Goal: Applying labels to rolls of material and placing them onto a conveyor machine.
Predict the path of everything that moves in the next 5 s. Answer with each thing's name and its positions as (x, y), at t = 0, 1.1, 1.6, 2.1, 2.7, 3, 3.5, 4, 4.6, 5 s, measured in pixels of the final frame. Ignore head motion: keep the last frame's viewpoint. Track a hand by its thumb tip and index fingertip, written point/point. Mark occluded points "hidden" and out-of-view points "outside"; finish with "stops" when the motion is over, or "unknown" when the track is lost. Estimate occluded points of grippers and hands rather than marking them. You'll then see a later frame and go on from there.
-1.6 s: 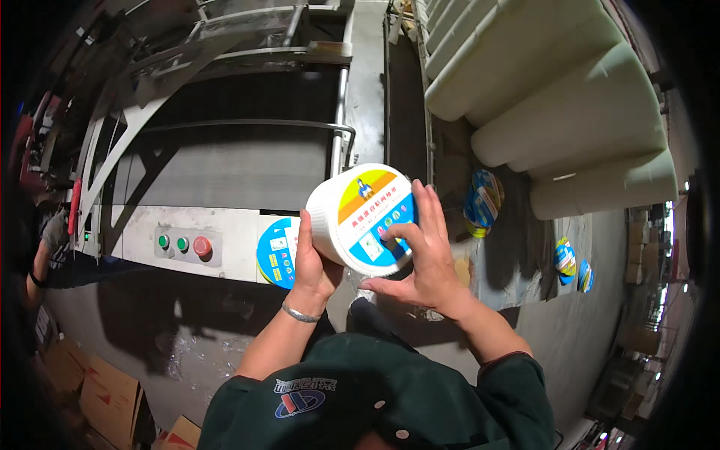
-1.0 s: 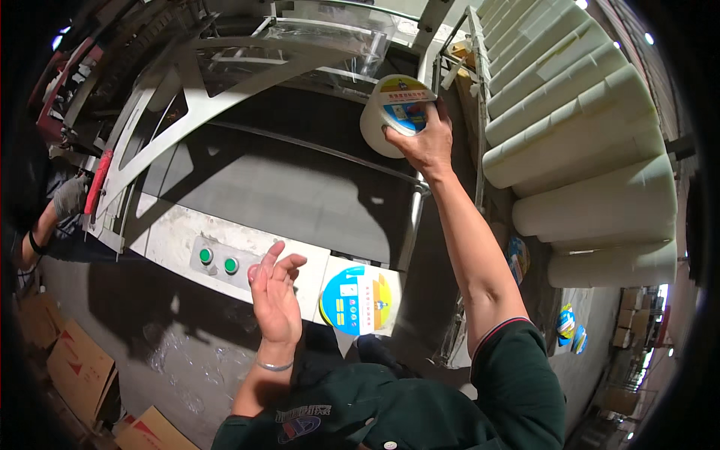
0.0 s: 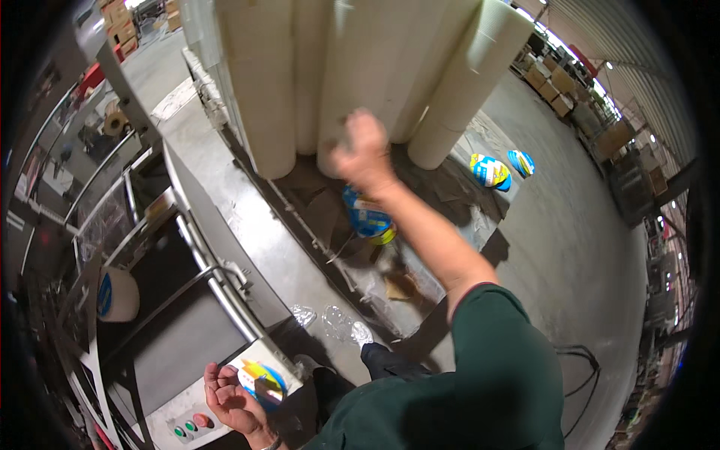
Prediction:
white mesh tape roll: hidden (399, 307) (339, 343) (319, 322) (308, 329) (301, 332) (232, 377) (102, 313) (97, 299) (119, 309)
round blue and yellow label: hidden hidden hidden (342, 245) (324, 315) (299, 344) (225, 385) (91, 315) (84, 301) (99, 304)
left hand: (200, 391)/(207, 365) (335, 297)/(363, 284) (282, 346)/(308, 327) (270, 341)/(289, 324) (266, 344)/(285, 323) (258, 351)/(278, 326) (205, 377)/(228, 350) (143, 410)/(150, 383) (151, 421)/(153, 397) (188, 386)/(197, 368)
right hand: (320, 147)/(330, 129) (407, 276)/(394, 269) (372, 255)/(376, 224) (371, 246)/(357, 233) (356, 321)/(332, 312) (326, 362)/(301, 352) (274, 403)/(237, 388) (133, 306)/(117, 281) (91, 276)/(101, 263) (305, 163)/(313, 141)

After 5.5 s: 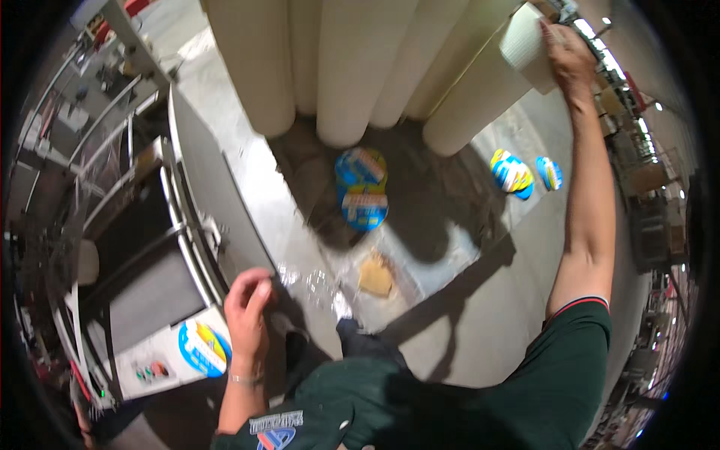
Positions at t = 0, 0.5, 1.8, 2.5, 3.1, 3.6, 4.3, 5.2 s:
white mesh tape roll: (533, 47) (333, 299) (137, 336) (87, 241) (78, 258) (78, 258) (78, 258) hidden
round blue and yellow label: (364, 207) (355, 210) (110, 352) (74, 241) (61, 252) (61, 252) hidden hidden
white mesh tape roll: hidden hidden hidden hidden hidden (304, 129) (277, 289) (120, 322)
round blue and yellow label: hidden hidden hidden hidden hidden hidden (344, 179) (109, 329)
left hand: (259, 285)/(259, 272) (275, 283)/(302, 277) (118, 353)/(132, 328) (102, 376)/(103, 356) (115, 355)/(120, 337) (180, 271)/(190, 224) (220, 292)/(243, 280) (107, 343)/(123, 317)
right hand: (526, 27)/(530, 30) (351, 213)/(357, 202) (144, 378)/(111, 332) (89, 247)/(92, 207) unknown

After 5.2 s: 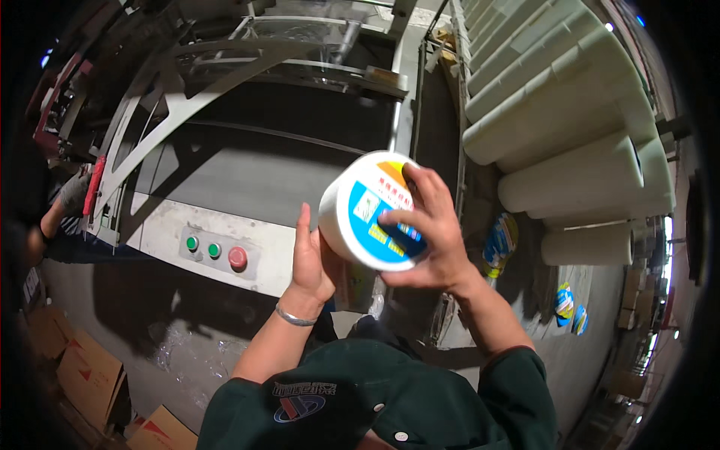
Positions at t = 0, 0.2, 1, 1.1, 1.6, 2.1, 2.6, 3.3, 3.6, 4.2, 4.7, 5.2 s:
white mesh tape roll: (374, 210) (346, 102) (294, 74) (293, 93) (293, 93) (293, 93) (293, 93) hidden hidden hidden hidden hidden
round blue and yellow label: (388, 211) (352, 92) (294, 64) (289, 75) (289, 75) (289, 75) hidden hidden hidden hidden hidden hidden
white mesh tape roll: (622, 164) (622, 164) (622, 164) (622, 164) (626, 159) (567, 259) (440, 316) (440, 286) (437, 271) (366, 208) (359, 92) (466, 154)
round blue and yellow label: hidden hidden hidden hidden hidden hidden hidden (509, 241) (454, 271) (390, 202) (378, 83) (489, 149)
left hand: (299, 205)/(346, 200) (228, 209)/(259, 196) (237, 226)/(248, 206) (249, 226)/(259, 206) (412, 237)/(411, 224) (527, 273)/(517, 241) (429, 284)/(452, 289) (422, 262)/(439, 264) (407, 255)/(428, 253) (282, 218)/(325, 205) (201, 246)/(225, 227) (252, 250)/(277, 235)
right hand: (383, 262)/(383, 213) (339, 129)/(352, 92) (287, 94)/(322, 49) (332, 102)/(359, 65) (629, 154)/(634, 156) (611, 262)/(608, 246) (485, 272)/(503, 262) (512, 267)/(514, 255) (471, 307)/(477, 286) (367, 262)/(384, 207) (340, 101)/(365, 75) (463, 164)/(486, 148)

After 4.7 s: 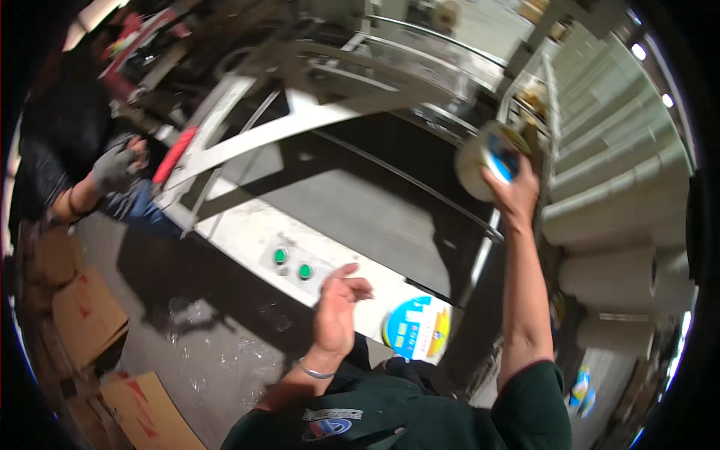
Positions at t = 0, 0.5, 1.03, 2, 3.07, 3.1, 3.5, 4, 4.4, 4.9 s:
white mesh tape roll: (491, 162) (557, 241) (577, 356) (547, 371) (547, 370) (547, 370) (547, 370) (547, 370) (547, 370) (553, 375)
round blue and yellow label: (505, 156) (573, 239) (584, 357) (559, 364) (555, 372) stops
left hand: (325, 281)/(351, 265) (395, 304)/(415, 292) (513, 365)/(517, 356) (488, 385)/(497, 375) (327, 345)/(353, 338) (329, 345)/(355, 339) (342, 346)/(366, 341) (329, 340)/(354, 337) (367, 344)/(390, 339) (513, 382)/(516, 374)
right hand: (482, 171)/(505, 151) (559, 254)/(578, 243) (578, 361)/(590, 360) (559, 366)/(569, 365) (517, 349)/(524, 347) (516, 351)/(523, 348) (511, 363)/(516, 361) (501, 363)/(505, 361) (508, 372)/(516, 368) (545, 384)/(564, 387)

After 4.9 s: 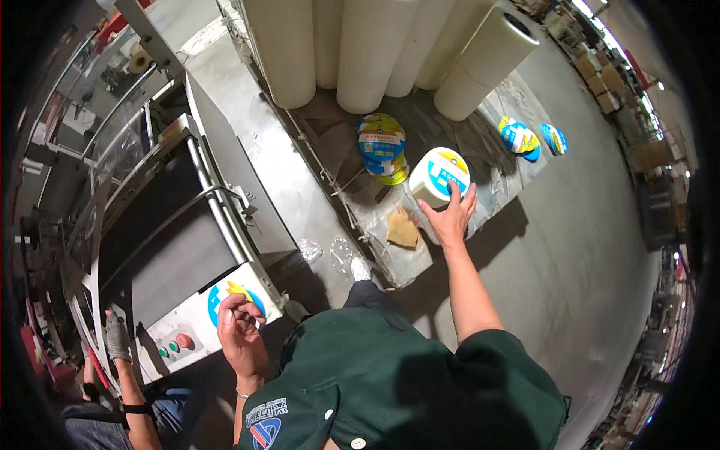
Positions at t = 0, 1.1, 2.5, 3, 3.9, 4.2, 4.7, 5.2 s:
white mesh tape roll: (439, 179) (438, 177) (418, 135) (413, 136) (409, 137) (404, 138) (401, 138) (395, 137)
round blue and yellow label: (448, 174) (445, 168) (436, 120) (430, 120) (425, 121) (421, 120) (417, 121) (412, 119)
left hand: (221, 314)/(237, 296) (253, 317)/(256, 298) (215, 345)/(218, 323) (213, 349)/(216, 327) (218, 356)/(221, 334) (216, 356)/(219, 334) (214, 355)/(217, 334) (213, 360)/(214, 338)
right hand: (421, 205)/(450, 181) (435, 197)/(453, 177) (420, 151)/(437, 136) (415, 152)/(433, 137) (409, 154)/(426, 137) (404, 154)/(423, 137) (401, 155)/(420, 136) (397, 154)/(414, 135)

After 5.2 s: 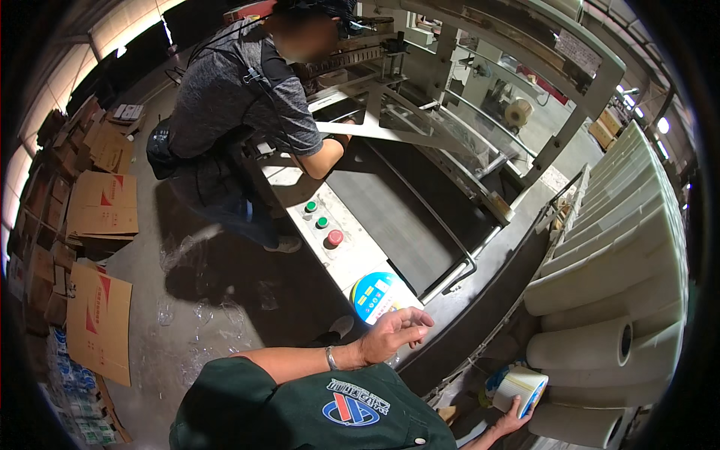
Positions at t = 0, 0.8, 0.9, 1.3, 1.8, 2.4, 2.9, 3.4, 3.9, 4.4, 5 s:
white mesh tape roll: (520, 391) (518, 390) (518, 388) (517, 390) (516, 386) (504, 382) (478, 393) (476, 386) (473, 391) stops
round blue and yellow label: (534, 397) (533, 396) (533, 395) (532, 396) (531, 392) (521, 389) hidden hidden hidden hidden hidden
left hand: (420, 329)/(428, 325) (418, 329)/(426, 323) (417, 329)/(425, 324) (417, 332)/(425, 327) (410, 332)/(419, 327) (396, 287)/(400, 285) (381, 201)/(389, 194) (376, 201)/(383, 195) (377, 222)/(385, 216) (372, 233)/(381, 228) (374, 236)/(383, 231)
right hand: (517, 399)/(529, 404) (515, 397)/(527, 401) (515, 396)/(528, 401) (514, 398)/(526, 402) (513, 393)/(527, 397) (500, 390)/(515, 398) (445, 407)/(452, 403) (441, 400)/(449, 393) (443, 404)/(452, 396) (441, 404)/(451, 396) (432, 413)/(441, 403)

